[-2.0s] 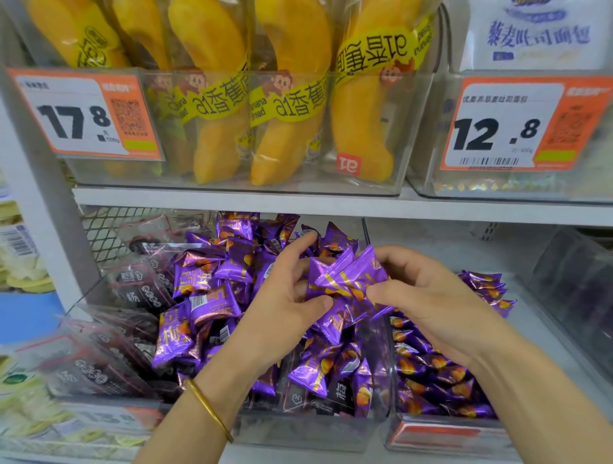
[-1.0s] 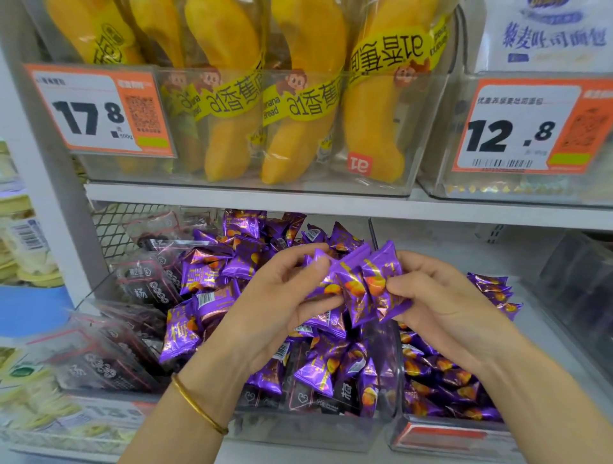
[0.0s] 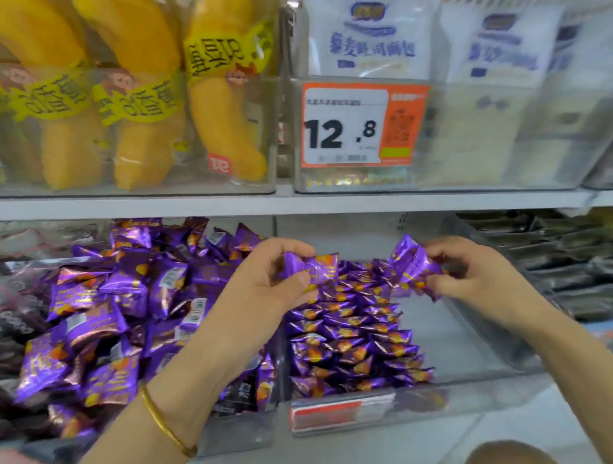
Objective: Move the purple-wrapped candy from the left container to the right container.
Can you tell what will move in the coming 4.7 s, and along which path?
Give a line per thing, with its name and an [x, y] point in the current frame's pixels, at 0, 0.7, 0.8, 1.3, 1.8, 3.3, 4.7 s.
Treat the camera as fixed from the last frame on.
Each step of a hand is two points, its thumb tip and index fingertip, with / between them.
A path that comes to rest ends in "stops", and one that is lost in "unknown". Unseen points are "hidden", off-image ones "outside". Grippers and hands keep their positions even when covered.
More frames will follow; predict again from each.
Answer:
bunch of purple-wrapped candies: [412, 267] [407, 296] [411, 301] [422, 297] [422, 304] hidden hidden
purple-wrapped candy: [311, 268] [383, 278] [389, 283] [433, 317] [428, 331] hidden hidden
left hand: [310, 273]/[320, 254] [379, 279]/[388, 270] [383, 281]/[393, 271] [423, 316]/[431, 306] [425, 314]/[422, 315] [240, 275]/[253, 260] [220, 260]/[222, 259]
right hand: [422, 287]/[412, 267] [420, 316]/[404, 283] [418, 321]/[409, 283] [431, 316]/[417, 291] [429, 323]/[417, 302] [317, 297]/[305, 266] [264, 265]/[257, 258]

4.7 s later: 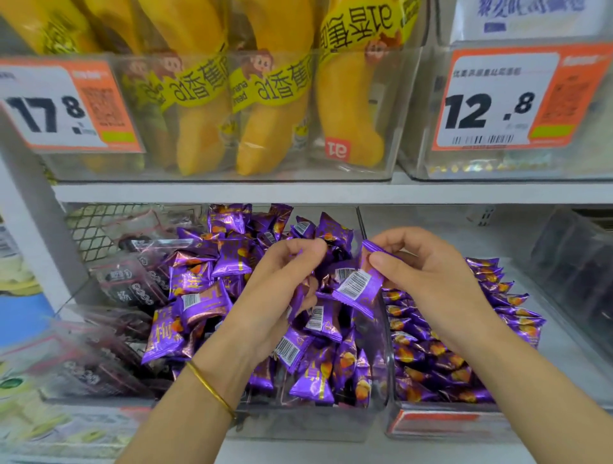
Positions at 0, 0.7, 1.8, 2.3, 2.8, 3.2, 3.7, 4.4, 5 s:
bunch of purple-wrapped candies: [359, 282] [325, 264] [375, 250] [358, 261] [350, 263] [356, 265] [540, 280] [548, 355] [544, 361]
left hand: [326, 249]/[322, 247] [297, 228]/[331, 227] [346, 315]/[347, 280] [315, 263]/[325, 274] [335, 264]/[336, 246] [352, 270]/[344, 234] [501, 284]/[526, 251] [503, 360]/[515, 346] [514, 347]/[522, 331]
right hand: [368, 256]/[364, 248] [344, 283]/[341, 279] [385, 255]/[381, 242] [381, 261]/[375, 248] [368, 262]/[368, 229] [372, 292]/[381, 268] [586, 335]/[584, 293] [562, 381]/[547, 335] [578, 390]/[547, 318]

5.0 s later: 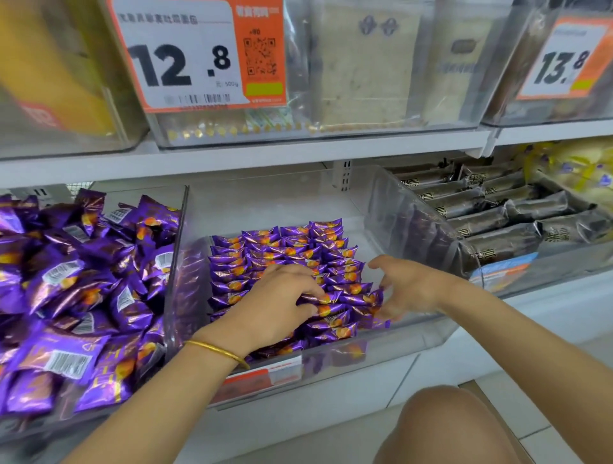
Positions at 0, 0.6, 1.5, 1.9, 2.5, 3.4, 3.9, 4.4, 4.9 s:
bunch of purple-wrapped candies: hidden hidden [134, 272] [105, 273] [139, 250] [378, 249] [406, 296] [394, 315] [380, 317]
left hand: [321, 297]/[332, 281] [71, 349]/[103, 309] [127, 367]/[141, 302] [34, 303]/[63, 267] [78, 276]/[71, 231] [325, 240]/[339, 232] [370, 301]/[373, 298] [371, 308]/[377, 303] [391, 336]/[384, 317]
right hand: [378, 319]/[365, 264] [147, 269]/[122, 242] [91, 287]/[89, 275] [59, 289]/[66, 273] [106, 258]/[111, 247] [405, 272]/[414, 249] [420, 297]/[429, 286] [398, 305]/[402, 302] [404, 271]/[412, 264]

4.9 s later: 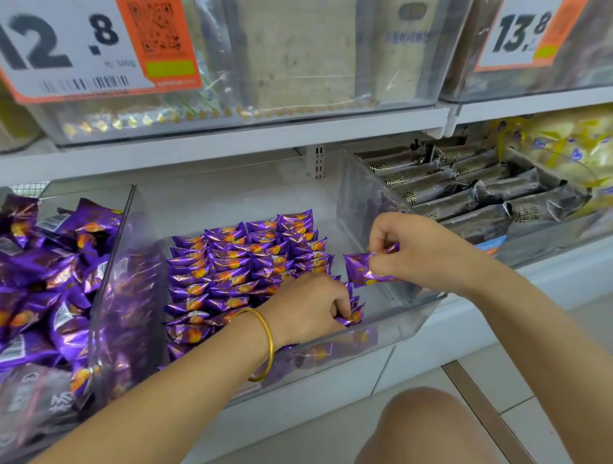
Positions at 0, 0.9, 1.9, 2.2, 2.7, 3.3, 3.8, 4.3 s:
bunch of purple-wrapped candies: [351, 311] [348, 328] hidden hidden hidden hidden hidden hidden
bunch of purple-wrapped candies: hidden hidden hidden hidden hidden [55, 275] [57, 271] [71, 236]
left hand: [359, 333]/[353, 312] [314, 252]/[318, 233] [194, 252]/[213, 233] [95, 282]/[82, 209] [109, 269]/[116, 229] [46, 291]/[51, 274] [56, 318]/[18, 276] [28, 282]/[33, 252]
right hand: [368, 265]/[376, 258] [335, 214]/[324, 210] [239, 229]/[231, 215] [160, 249]/[144, 235] [157, 238]/[142, 227] [32, 285]/[38, 219] [57, 284]/[56, 259] [72, 248]/[83, 238]

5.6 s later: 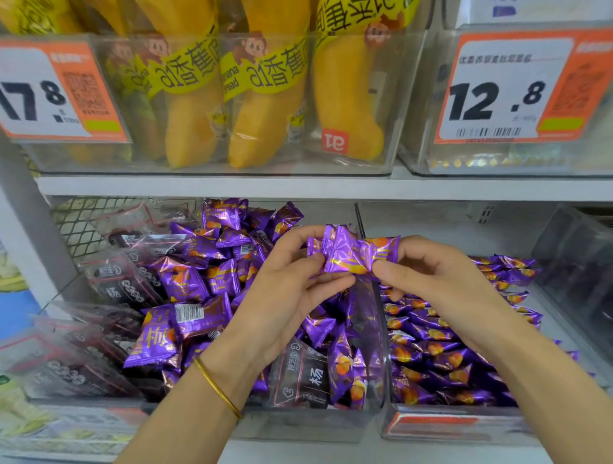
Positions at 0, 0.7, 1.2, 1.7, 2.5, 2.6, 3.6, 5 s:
bunch of purple-wrapped candies: [352, 252] [374, 271] [396, 287] [556, 266] [526, 285] [526, 285] [534, 298] hidden
left hand: [329, 254]/[340, 233] [385, 297]/[381, 252] [417, 310]/[391, 239] [566, 284]/[537, 232] [516, 317]/[505, 287] [516, 317]/[505, 287] [521, 323]/[504, 288] [514, 306]/[486, 286]
right hand: [376, 270]/[374, 273] [390, 300]/[385, 256] [396, 329]/[390, 259] [544, 309]/[535, 247] [547, 310]/[515, 275] [545, 306]/[519, 270] [565, 302]/[549, 284] [518, 278]/[525, 268]

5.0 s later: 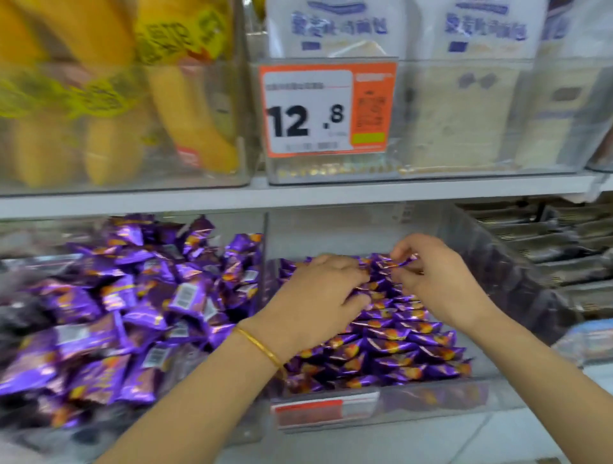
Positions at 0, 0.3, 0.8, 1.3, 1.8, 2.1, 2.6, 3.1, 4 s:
bunch of purple-wrapped candies: hidden [233, 247] [237, 250] [229, 256] [257, 241] [240, 248] [240, 267] [286, 246] [266, 249]
left hand: [375, 296]/[367, 281] [220, 261]/[230, 230] [235, 256]/[242, 232] [211, 285]/[222, 242] [204, 266]/[211, 251] [212, 260]/[219, 261] [243, 281]/[247, 254] [251, 312]/[253, 281] [214, 255]/[219, 244]
right hand: [395, 271]/[393, 261] [305, 268]/[301, 253] [284, 257]/[276, 244] [240, 244]/[234, 237] [268, 243]/[265, 231] [253, 250]/[250, 243] [223, 277]/[226, 231] [286, 241]/[286, 226] [272, 256]/[265, 240]

